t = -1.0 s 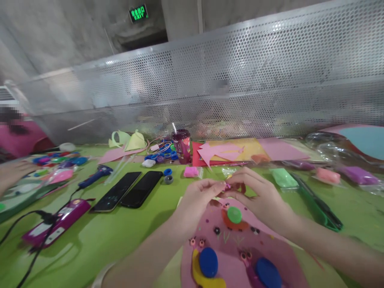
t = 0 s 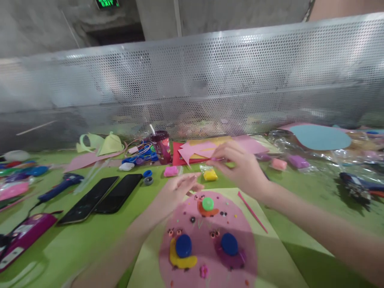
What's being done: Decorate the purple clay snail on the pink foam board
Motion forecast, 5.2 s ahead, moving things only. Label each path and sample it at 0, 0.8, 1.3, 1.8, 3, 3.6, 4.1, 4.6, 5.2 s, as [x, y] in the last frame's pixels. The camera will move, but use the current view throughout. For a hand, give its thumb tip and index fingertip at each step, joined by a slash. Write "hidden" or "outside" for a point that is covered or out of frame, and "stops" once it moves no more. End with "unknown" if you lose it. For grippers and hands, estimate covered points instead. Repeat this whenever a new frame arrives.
blue bottle cap: [147, 174] [147, 174] hidden hidden [158, 163] [222, 175] [229, 180] stops
gray bottle cap: [148, 181] [148, 181] [148, 180] [163, 168] [154, 183] stops
left hand: [197, 176]/[202, 176] [172, 189]/[174, 181] [153, 171]/[153, 168] [159, 162]/[165, 164] [160, 164]/[162, 162] [224, 176]/[223, 171] [228, 180]/[227, 175] [228, 181]/[227, 176] [227, 178]/[226, 173]
right hand: [210, 162]/[211, 165] [226, 179]/[225, 176] [225, 183]/[225, 180] [223, 182]/[222, 179] [222, 185]/[221, 180] [225, 176]/[224, 170] [231, 168]/[231, 165] stops

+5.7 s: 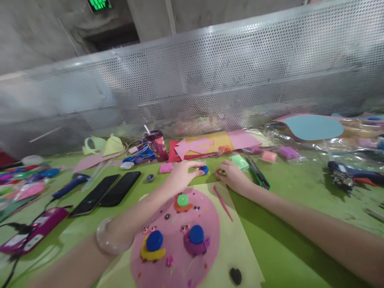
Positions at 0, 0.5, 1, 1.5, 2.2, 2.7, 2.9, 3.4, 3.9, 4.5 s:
blue bottle cap: [204, 170] [203, 178] [203, 180] [206, 180] [217, 189] [219, 190] [219, 189] [217, 187] [217, 178] [219, 178]
thin pink stick tool: [223, 203] [226, 204] hidden hidden [236, 181] [238, 183] [238, 184] hidden hidden hidden
left hand: [204, 170]/[205, 165] [206, 181]/[209, 175] [206, 182]/[208, 176] [210, 181]/[211, 174] [222, 191]/[222, 187] [223, 192]/[223, 187] [222, 192]/[222, 187] [175, 161]/[179, 161] [172, 174]/[171, 176] [173, 178]/[177, 181]
right hand: [213, 172]/[212, 166] [210, 185]/[209, 187] [214, 183]/[212, 180] [215, 187]/[212, 183] [223, 170]/[222, 169] [220, 174]/[220, 173] [219, 174]/[219, 174] [214, 192]/[212, 188] [215, 177]/[214, 178] [218, 181]/[213, 179]

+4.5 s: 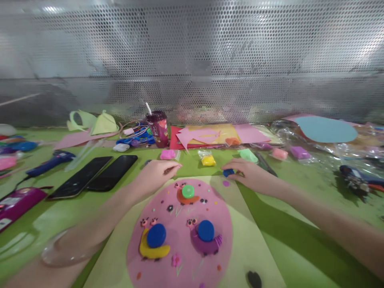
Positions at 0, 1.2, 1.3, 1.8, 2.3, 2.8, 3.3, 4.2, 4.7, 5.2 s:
blue bottle cap: [229, 172] [227, 181] [226, 181] [226, 180] [228, 181] [229, 183] [229, 178] [229, 184] [227, 182] [225, 182]
left hand: [178, 167]/[182, 170] [181, 172]/[184, 177] [181, 172]/[183, 177] [181, 173]/[183, 178] [181, 172]/[183, 178] [181, 173]/[182, 179] [181, 174]/[183, 179] [181, 174]/[183, 179] [181, 174]/[184, 178] [181, 174]/[185, 176]
right hand: [228, 175]/[221, 172] [226, 185]/[220, 184] [226, 184]/[221, 183] [226, 181]/[218, 182] [229, 184]/[223, 182] [229, 188]/[226, 183] [229, 182]/[223, 177] [228, 186]/[223, 184] [225, 187]/[221, 183] [222, 188]/[220, 182]

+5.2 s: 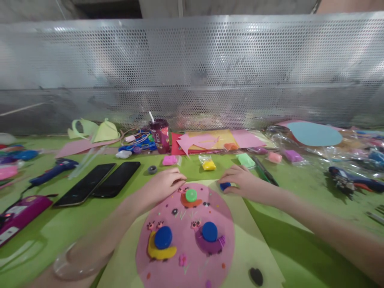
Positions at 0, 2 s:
blue bottle cap: [225, 186] [149, 165]
left hand: [183, 179]/[187, 181] [182, 175]/[186, 169]
right hand: [223, 191]/[220, 185] [257, 169]/[256, 163]

